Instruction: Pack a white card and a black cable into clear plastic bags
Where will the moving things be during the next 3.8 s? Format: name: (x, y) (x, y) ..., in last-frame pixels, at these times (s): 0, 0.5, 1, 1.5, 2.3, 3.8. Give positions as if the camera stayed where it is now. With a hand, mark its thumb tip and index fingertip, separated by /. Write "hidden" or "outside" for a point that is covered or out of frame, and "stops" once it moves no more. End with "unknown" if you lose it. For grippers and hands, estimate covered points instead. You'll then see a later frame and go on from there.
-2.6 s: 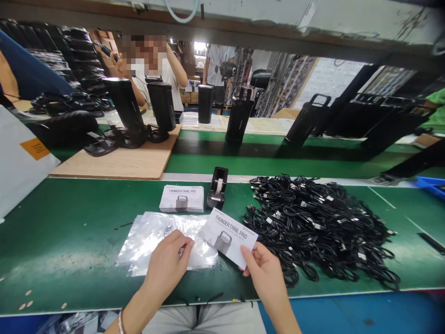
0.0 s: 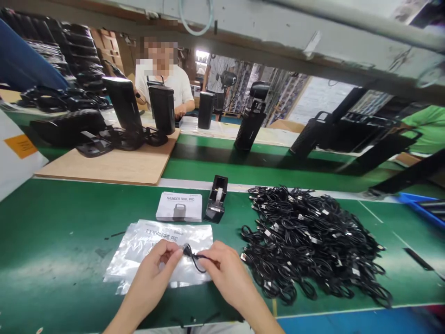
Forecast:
white printed card: (165, 249) (171, 275) (148, 271) (191, 287) (182, 252) (178, 242)
clear plastic bag: (152, 252) (167, 273) (149, 271) (191, 282) (182, 250) (176, 244)
coiled black cable: (195, 257) (170, 255) (156, 259) (175, 284) (170, 258) (167, 255)
left hand: (182, 250)/(180, 257) (173, 236)/(173, 244) (141, 225)/(160, 217) (167, 245)/(173, 259) (166, 226)/(173, 227) (167, 225)/(169, 229)
right hand: (201, 258)/(194, 262) (172, 256)/(170, 266) (145, 241)/(164, 266) (203, 288)/(213, 279) (201, 222)/(193, 226) (212, 207)/(209, 215)

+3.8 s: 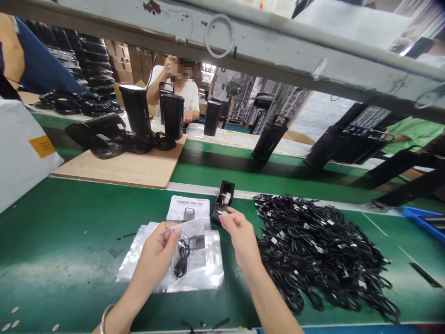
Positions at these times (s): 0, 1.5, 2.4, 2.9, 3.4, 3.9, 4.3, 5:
white printed card: (189, 209) (183, 210) (236, 263) (227, 262) (217, 281) (190, 258) (173, 257) (179, 257)
clear plastic bag: (170, 264) (170, 264) (178, 257) (179, 257) (171, 260) (181, 258) (174, 259) (176, 259)
coiled black cable: hidden hidden hidden hidden hidden hidden (260, 241) (204, 261)
right hand: (223, 213)/(219, 220) (190, 216)/(190, 220) (254, 264)/(248, 264) (242, 267)/(237, 267) (236, 280)/(232, 291) (209, 262)/(209, 265) (266, 241)/(258, 236) (207, 268)/(203, 265)

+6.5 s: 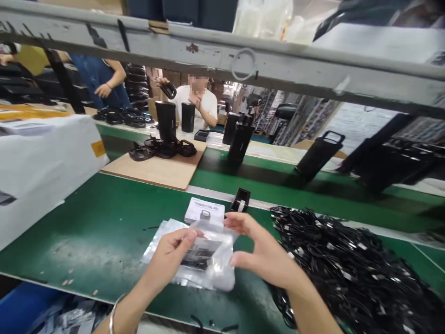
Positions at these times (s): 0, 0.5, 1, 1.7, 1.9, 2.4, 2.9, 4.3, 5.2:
white printed card: (205, 255) (203, 251) (202, 241) (201, 241) (204, 241) hidden hidden hidden hidden
clear plastic bag: (209, 253) (203, 250) (202, 245) (201, 245) (204, 245) hidden hidden hidden hidden
coiled black cable: (197, 260) (204, 262) (201, 261) (203, 260) (207, 259) hidden hidden hidden hidden
white printed card: (205, 212) (205, 212) (205, 212) (205, 212) (205, 212) (205, 212) (202, 211) (246, 263) (205, 256)
clear plastic bag: hidden hidden (196, 249) (196, 249) (196, 249) (196, 249) (196, 249) (202, 252) (213, 252)
left hand: (197, 231)/(205, 237) (183, 219)/(189, 215) (203, 229)/(197, 239) (201, 228)/(202, 229) (204, 231)/(204, 235) unknown
right hand: (223, 253)/(222, 222) (231, 237)/(216, 235) (240, 214)/(239, 218) (245, 233)/(246, 245) (227, 239)/(227, 253) (211, 246)/(213, 244) (209, 217)/(209, 219) (262, 267)/(255, 266) (225, 269)/(225, 282)

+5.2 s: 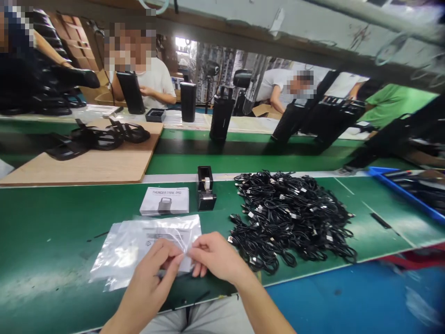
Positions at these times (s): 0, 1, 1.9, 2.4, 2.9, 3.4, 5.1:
white printed card: (167, 247) (156, 243) (148, 265) (92, 281) (133, 260) (158, 239) (171, 227)
clear plastic bag: (147, 250) (144, 248) (96, 291) hidden (77, 276) (137, 243) (162, 232)
coiled black cable: hidden (214, 233) (161, 264) (100, 300) (134, 271) (160, 253) (174, 249)
left hand: (181, 256)/(184, 263) (182, 243)/(182, 251) (156, 237)/(161, 241) (96, 264)/(138, 222) (136, 232)/(147, 237) (153, 227)/(157, 227) (170, 226)/(172, 228)
right hand: (187, 253)/(188, 265) (220, 232)/(213, 227) unknown

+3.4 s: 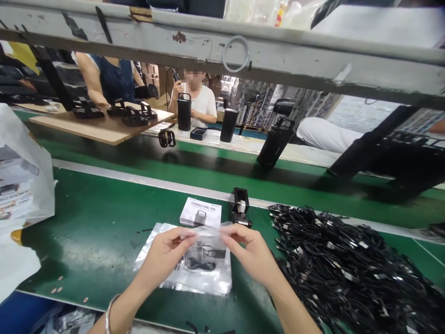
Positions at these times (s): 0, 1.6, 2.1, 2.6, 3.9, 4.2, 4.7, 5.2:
white printed card: (205, 250) (212, 242) hidden hidden hidden hidden hidden hidden
coiled black cable: (200, 263) (210, 264) hidden hidden hidden hidden hidden hidden
white printed card: (201, 212) (201, 212) (201, 212) (199, 212) (196, 210) (196, 211) (187, 231) (200, 211)
left hand: (197, 236)/(198, 236) (210, 239)/(209, 242) unknown
right hand: (224, 235)/(216, 236) (217, 238)/(216, 255) (208, 233)/(208, 224) (208, 218)/(208, 222) (204, 226)/(210, 220) (206, 231)/(206, 215) (199, 234)/(201, 239) (206, 229)/(206, 224)

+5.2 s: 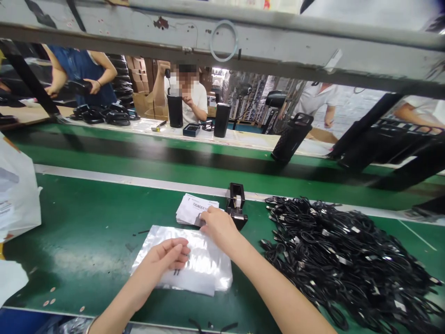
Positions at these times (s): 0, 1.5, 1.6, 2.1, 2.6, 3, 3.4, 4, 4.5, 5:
white printed card: (197, 210) (261, 273) (259, 275) (248, 266) (238, 288) (223, 270) (194, 246) (193, 249) (191, 247) (205, 270)
clear plastic bag: (184, 260) (182, 254) (183, 254) (188, 256) (186, 255) (187, 259) (186, 255) (185, 258) (183, 256) (200, 273)
coiled black cable: hidden hidden hidden hidden hidden hidden hidden (271, 242) (219, 255) hidden
left hand: (184, 242)/(189, 241) (211, 262)/(208, 261) (211, 261)/(209, 263) (210, 256)/(210, 264) (211, 261)/(212, 266) (212, 265)/(215, 272) (212, 255)/(212, 264) (211, 252)/(210, 260) (208, 249)/(210, 258) (205, 243)/(208, 251)
right hand: (204, 227)/(203, 222) (268, 272)/(263, 271) (267, 275)/(263, 274) (255, 268)/(252, 267) (245, 285)/(242, 289) (239, 280)/(233, 279) (238, 255)/(227, 253) (282, 241)/(277, 240) (229, 265)/(219, 257) (214, 245)/(204, 253)

